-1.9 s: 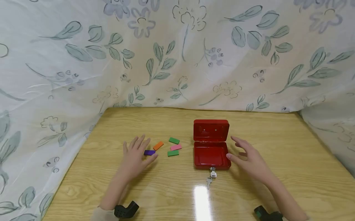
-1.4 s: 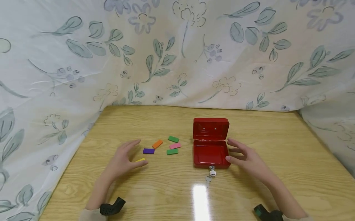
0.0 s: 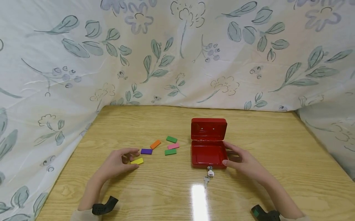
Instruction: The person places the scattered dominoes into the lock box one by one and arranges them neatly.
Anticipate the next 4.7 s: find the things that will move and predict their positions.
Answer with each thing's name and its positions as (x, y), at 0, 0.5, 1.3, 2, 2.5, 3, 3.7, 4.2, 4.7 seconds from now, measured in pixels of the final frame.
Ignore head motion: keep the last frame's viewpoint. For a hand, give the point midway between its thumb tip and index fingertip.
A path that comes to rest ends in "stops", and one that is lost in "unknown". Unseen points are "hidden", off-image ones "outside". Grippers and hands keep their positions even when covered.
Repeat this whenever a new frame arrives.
yellow domino: (138, 161) (136, 159) (136, 160) (136, 160) (137, 158) (138, 156) (143, 156) (153, 158) (163, 160)
left hand: (140, 160) (139, 158) (138, 161) (138, 161) (138, 158) (140, 157) (146, 157) (155, 161) (166, 163)

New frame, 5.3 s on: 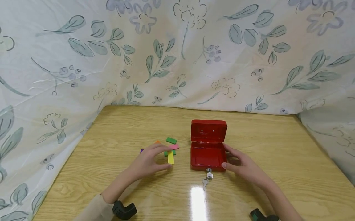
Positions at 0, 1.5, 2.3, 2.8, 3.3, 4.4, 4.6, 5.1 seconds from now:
yellow domino: (171, 157) (193, 154) (199, 152) (203, 151) (207, 152) (214, 155) (214, 156) (213, 157)
left hand: (174, 160) (195, 156) (203, 154) (206, 153) (210, 154) (217, 156) stops

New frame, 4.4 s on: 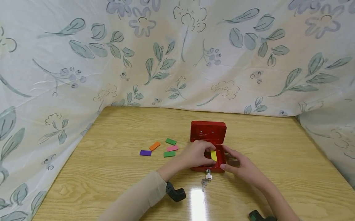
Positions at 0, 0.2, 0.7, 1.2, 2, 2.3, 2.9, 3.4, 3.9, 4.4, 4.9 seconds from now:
left hand: (217, 157) (217, 159) (214, 158) (219, 158) (220, 158) (220, 158) (220, 157) (220, 157) (220, 156) (205, 152) (194, 148)

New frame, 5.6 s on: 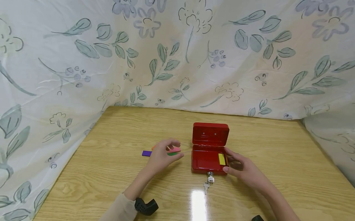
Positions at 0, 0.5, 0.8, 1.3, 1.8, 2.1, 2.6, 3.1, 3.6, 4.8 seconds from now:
left hand: (183, 150) (165, 151) (152, 151) (149, 153) stops

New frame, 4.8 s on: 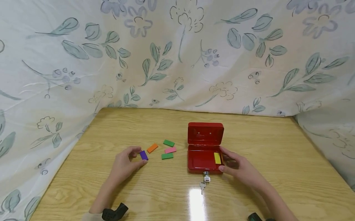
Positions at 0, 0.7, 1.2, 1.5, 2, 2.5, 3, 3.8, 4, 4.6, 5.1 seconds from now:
purple domino: (144, 156) (143, 155) (146, 153) (148, 154) (151, 155) (153, 156) (156, 157) (161, 160) (165, 161) (169, 162) (178, 162)
left hand: (145, 156) (144, 155) (147, 154) (149, 155) (152, 156) (154, 158) (157, 159) (162, 161) (167, 163) (170, 164) (180, 164)

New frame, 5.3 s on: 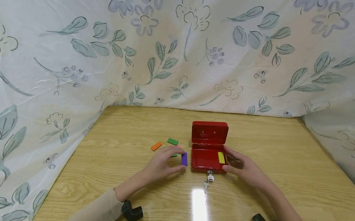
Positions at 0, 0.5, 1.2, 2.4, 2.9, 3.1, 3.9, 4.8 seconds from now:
purple domino: (184, 159) (187, 158) (191, 157) (203, 158) (206, 158) (207, 158) (211, 155) (214, 158)
left hand: (186, 161) (189, 160) (193, 159) (206, 160) (208, 160) (209, 160) (214, 156) (217, 157)

